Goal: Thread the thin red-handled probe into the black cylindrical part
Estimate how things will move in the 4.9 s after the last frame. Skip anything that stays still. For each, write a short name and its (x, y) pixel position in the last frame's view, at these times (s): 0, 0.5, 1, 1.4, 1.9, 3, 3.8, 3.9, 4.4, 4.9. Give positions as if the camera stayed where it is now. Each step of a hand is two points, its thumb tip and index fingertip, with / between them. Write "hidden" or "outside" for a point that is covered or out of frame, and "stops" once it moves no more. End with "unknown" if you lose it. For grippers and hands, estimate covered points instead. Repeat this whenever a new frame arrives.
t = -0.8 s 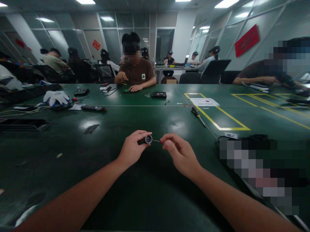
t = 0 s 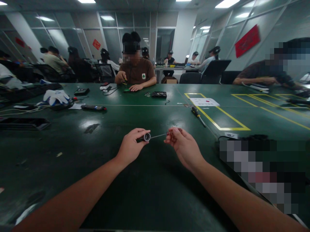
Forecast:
right hand: (174, 127)/(170, 130) (168, 131)/(165, 131) (169, 132)/(166, 132) (171, 128)/(168, 132) (172, 129)/(169, 130) (174, 125)/(173, 130) (169, 131)/(166, 131) (168, 131)/(166, 132) (168, 133)/(168, 130) (170, 129)/(164, 132)

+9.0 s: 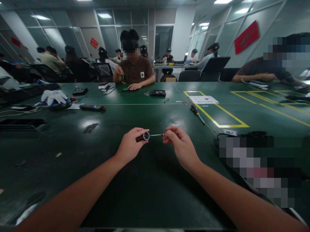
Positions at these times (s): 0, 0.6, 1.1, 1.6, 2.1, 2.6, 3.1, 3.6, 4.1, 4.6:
black cylindrical part with silver rim: (144, 137) (142, 135) (143, 135) (143, 135) (143, 135) (144, 136) (145, 139) (144, 137) (144, 136) (156, 144)
thin red-handled probe: (163, 135) (165, 133) (162, 133) (162, 135) (165, 133) (164, 131) (162, 136) (163, 134) (169, 127) (170, 126)
small round black insert: hidden hidden hidden hidden hidden hidden hidden (151, 141) (151, 141) (160, 143)
left hand: (146, 141)/(150, 130) (143, 138)/(147, 128) (145, 139)/(148, 128) (144, 138)/(148, 128) (144, 138)/(148, 128) (144, 138)/(150, 129) (144, 140)/(152, 132) (145, 140)/(150, 131) (145, 139)/(148, 132) (160, 147)/(160, 143)
right hand: (167, 130)/(165, 130) (171, 126)/(169, 131) (167, 129)/(164, 130) (166, 129)/(164, 130) (172, 125)/(169, 130) (171, 126)/(166, 128) (166, 132)/(162, 133) (165, 133)/(161, 132) (174, 127)/(170, 125) (175, 127)/(170, 124)

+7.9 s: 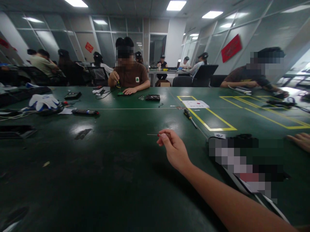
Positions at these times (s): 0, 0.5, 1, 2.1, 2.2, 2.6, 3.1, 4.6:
thin red-handled probe: (158, 135) (159, 135) (161, 136) (164, 140) (164, 141) (163, 140) (161, 142) (157, 144)
right hand: (162, 134)/(159, 133) (162, 134)/(158, 133) (162, 134)/(159, 132) (168, 136)/(165, 135) (168, 138)/(165, 136) (167, 138)/(165, 135) (165, 141)/(162, 138) (161, 144)/(158, 141)

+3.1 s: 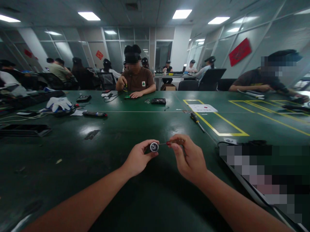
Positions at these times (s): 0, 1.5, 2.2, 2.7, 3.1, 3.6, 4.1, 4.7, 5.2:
thin red-handled probe: (169, 144) (164, 146) (164, 145) (164, 146) (166, 144) (164, 144) (162, 145) (162, 146) (166, 141)
left hand: (158, 153)/(159, 143) (157, 153)/(158, 142) (157, 152)/(158, 142) (157, 152)/(158, 142) (156, 151)/(157, 140) (156, 151)/(157, 141) (155, 151)/(156, 141) stops
right hand: (173, 143)/(169, 140) (169, 146)/(166, 143) (168, 147)/(164, 143) (168, 147)/(164, 143) (171, 145)/(168, 142) (169, 146)/(165, 143) (166, 148)/(162, 145) (163, 149)/(160, 146) (169, 139)/(167, 137)

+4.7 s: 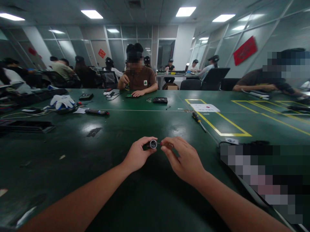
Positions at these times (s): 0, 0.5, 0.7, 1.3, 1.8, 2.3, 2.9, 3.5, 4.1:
right hand: (164, 147)/(161, 144) (170, 138)/(167, 136) (166, 143)/(162, 140) (166, 143)/(163, 141) (168, 140)/(165, 139) (166, 144)/(163, 141) (168, 142)/(166, 140) stops

